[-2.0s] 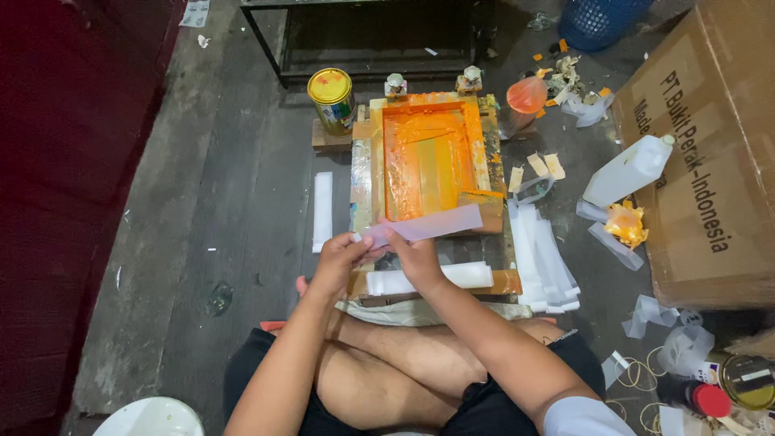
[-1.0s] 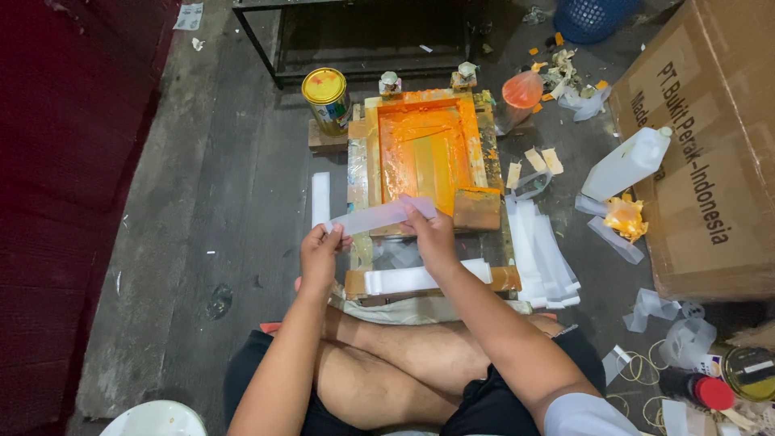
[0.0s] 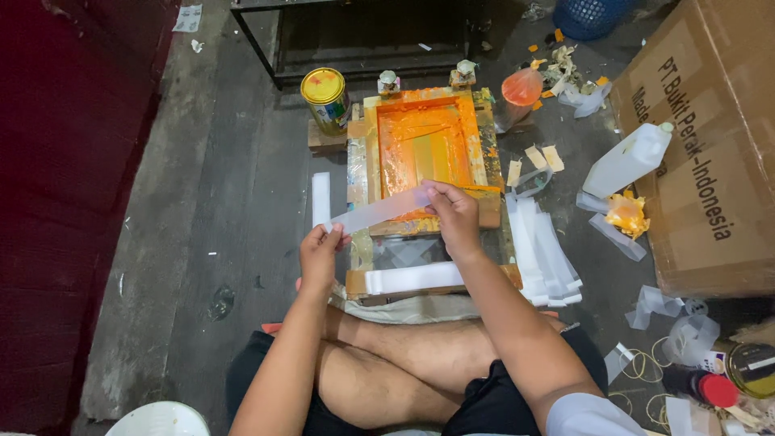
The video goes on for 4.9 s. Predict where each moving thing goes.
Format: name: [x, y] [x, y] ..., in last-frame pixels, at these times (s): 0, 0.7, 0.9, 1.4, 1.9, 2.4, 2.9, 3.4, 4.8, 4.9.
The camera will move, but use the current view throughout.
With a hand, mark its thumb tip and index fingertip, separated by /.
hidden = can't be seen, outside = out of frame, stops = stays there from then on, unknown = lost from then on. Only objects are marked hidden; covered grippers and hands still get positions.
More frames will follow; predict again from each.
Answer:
translucent white plastic strip: [380, 211] [385, 213] [387, 210] [395, 204] [404, 211] [422, 225] [416, 228] [403, 226] [359, 225] [355, 226]
left hand: [337, 227]/[340, 230] [344, 230]/[341, 224] [346, 231]/[344, 225] [342, 241]/[349, 222] [355, 235]/[352, 223] [372, 245]/[366, 234] [372, 246]/[367, 239] [352, 238]/[349, 232] [313, 240]/[316, 228] [305, 243]/[307, 229]
right hand: [430, 189]/[428, 179] [441, 194]/[437, 193] [445, 191]/[443, 191] [451, 189]/[452, 179] [427, 196]/[413, 179] [378, 235]/[367, 221] [381, 235]/[369, 227] [393, 220]/[377, 214] [403, 210]/[395, 211] [400, 215]/[394, 211]

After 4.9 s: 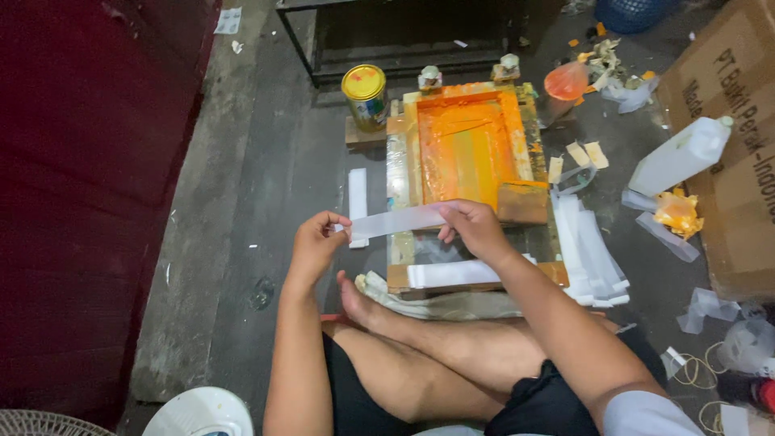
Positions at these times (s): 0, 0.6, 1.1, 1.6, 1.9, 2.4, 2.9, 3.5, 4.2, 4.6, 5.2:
translucent white plastic strip: [391, 222] [359, 194] [363, 207] [364, 209] [357, 208] [352, 204] stops
translucent white plastic strip: [469, 271] [469, 271] [469, 271] [469, 271] [469, 271] [469, 271] [469, 271] [469, 271] [456, 265] [458, 264] [457, 253]
left hand: [347, 237]/[349, 224] [344, 236]/[348, 232] [357, 238]/[358, 241] [367, 243]/[354, 242] [353, 226]/[347, 226] [370, 223]/[371, 220] [428, 277]/[421, 251] [432, 283]/[423, 259] [432, 278]/[424, 256] [433, 277]/[426, 254] [418, 262]/[416, 242]
right hand: [442, 210]/[436, 206] [349, 157]/[350, 158] [360, 173]/[355, 167] [355, 178]/[347, 169] [332, 198]/[327, 191] [452, 247]/[447, 235] [483, 273]/[473, 249] [488, 276]/[473, 252] [487, 273]/[478, 252] [486, 272]/[482, 250] [489, 266]/[484, 245]

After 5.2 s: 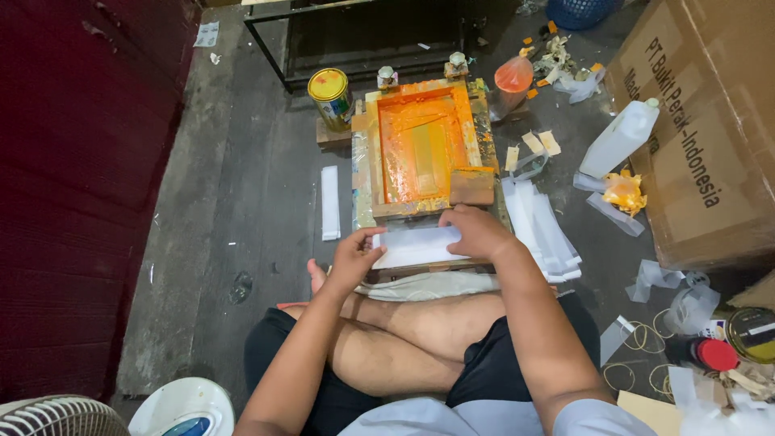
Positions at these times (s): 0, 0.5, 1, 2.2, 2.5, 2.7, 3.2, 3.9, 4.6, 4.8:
translucent white plastic strip: [419, 239] [418, 231] [414, 230] [437, 237] [433, 238] [424, 234] [392, 230] [383, 227] [396, 213] [400, 214]
left hand: [383, 249]/[381, 230] [380, 240]/[374, 227] [378, 237]/[372, 229] [388, 251]/[386, 240] [385, 250]/[384, 240] [378, 245]/[378, 237] [349, 237]/[354, 229] [339, 234]/[342, 230] [351, 227]/[350, 223] [349, 231]/[354, 225]
right hand: [449, 248]/[444, 229] [447, 240]/[440, 218] [440, 233]/[438, 221] [382, 244]/[379, 233] [387, 240]/[383, 234] [392, 236]/[389, 227] [400, 225]/[396, 216] [421, 219]/[414, 210] [442, 206]/[438, 196] [442, 202]/[442, 191]

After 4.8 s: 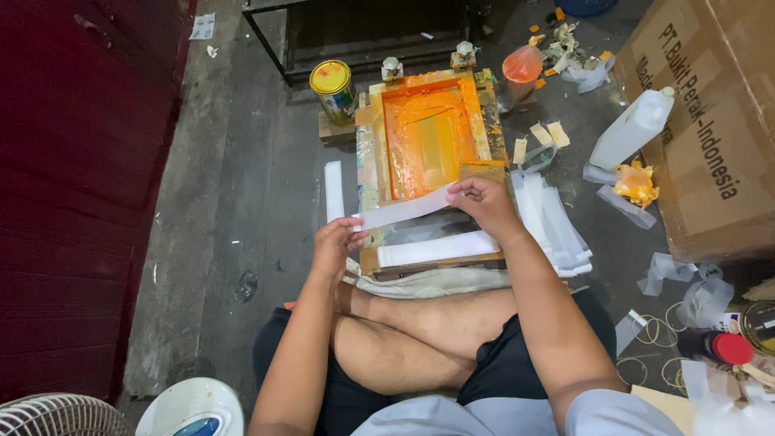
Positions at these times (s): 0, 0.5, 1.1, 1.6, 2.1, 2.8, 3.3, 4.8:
translucent white plastic strip: [404, 210] [411, 206] [436, 222] [441, 227] [424, 221] [395, 220] [391, 221] [389, 203]
wooden printing screen with orange ink: [430, 139] [430, 139] [430, 139] [430, 139] [430, 139] [430, 139] [430, 139] [424, 113]
wooden squeegee: [483, 172] [483, 172] [483, 172] [483, 172] [483, 172] [483, 172] [483, 172] [485, 107]
left hand: [353, 227]/[358, 222] [366, 227]/[363, 217] [387, 240]/[382, 231] [393, 244]/[389, 236] [379, 241]/[383, 229] [354, 233]/[351, 221] [352, 232]/[350, 219] [362, 214]/[364, 207]
right hand: [449, 197]/[449, 186] [450, 195]/[454, 169] [396, 241]/[391, 214] [399, 233]/[392, 222] [409, 214]/[402, 206] [425, 196]/[419, 190] [451, 180]/[443, 175] [451, 169]/[455, 157]

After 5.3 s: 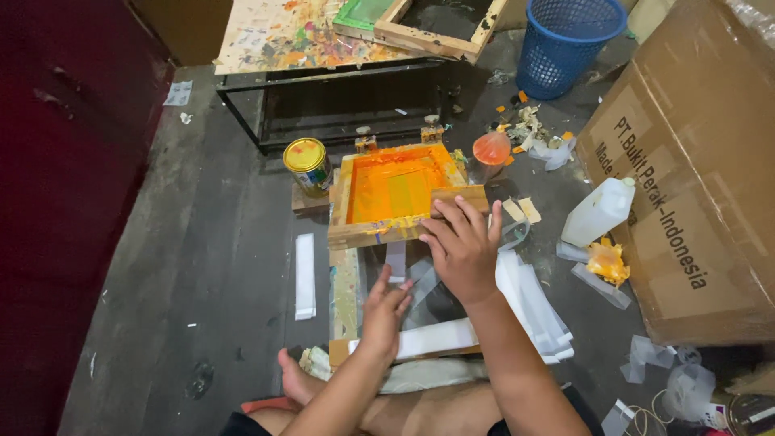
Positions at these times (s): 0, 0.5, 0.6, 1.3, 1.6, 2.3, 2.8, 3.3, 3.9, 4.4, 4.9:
wooden printing screen with orange ink: [398, 194] [400, 192] [401, 191] [404, 223] stops
wooden squeegee: [459, 199] [458, 197] [460, 197] [452, 246] [448, 258] [440, 263] [404, 240] [402, 203] [406, 272] [411, 207] [413, 269]
left hand: [405, 291]/[388, 269] [412, 288]/[395, 266] [411, 290]/[384, 270] [336, 296]/[336, 296] [334, 301]/[336, 301] [336, 299]/[338, 299] [330, 287]/[332, 288] stops
right hand: [418, 233]/[424, 223] [420, 232]/[423, 222] [419, 233]/[424, 221] [430, 288]/[429, 250] [427, 301]/[426, 261] [427, 277]/[425, 253] [405, 246]/[398, 241] [401, 212]/[394, 206] [409, 283]/[404, 277] [396, 220]/[394, 211] [408, 279]/[406, 279]

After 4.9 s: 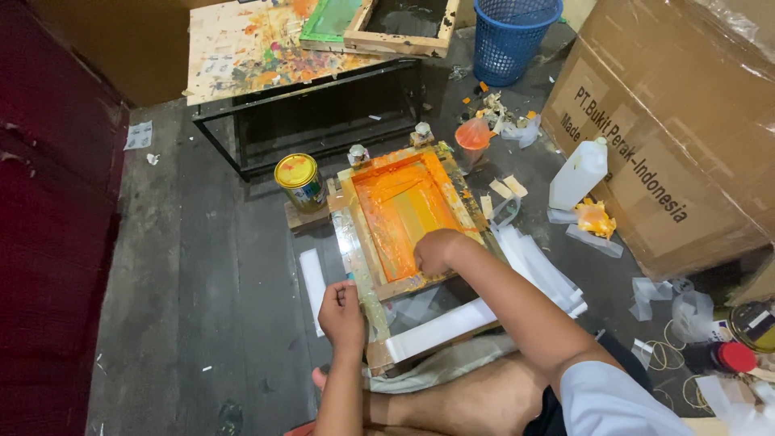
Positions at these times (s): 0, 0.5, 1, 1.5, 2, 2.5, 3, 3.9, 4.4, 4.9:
wooden printing screen with orange ink: [408, 219] [408, 219] [408, 219] [408, 219] [408, 219] [408, 219] [410, 218] [410, 194] stops
wooden squeegee: [426, 257] [409, 203] [420, 253] [406, 210] [427, 260] [461, 236] [467, 234] [472, 192] stops
left hand: [350, 286]/[352, 286] [349, 287]/[353, 286] [349, 286]/[352, 286] [351, 286]/[354, 287] [351, 286]/[354, 286] [392, 308]/[375, 285] [384, 301]/[375, 298] [430, 301]/[416, 267] [436, 286]/[430, 254] [427, 290]/[430, 263]
right hand: [424, 266]/[421, 269] [399, 223]/[397, 220] [430, 269]/[426, 269] [402, 230]/[391, 217] [433, 271]/[422, 273] [463, 264]/[442, 250] [464, 278]/[442, 251] [454, 232]/[453, 208] [456, 228]/[454, 205] [456, 235]/[454, 210]

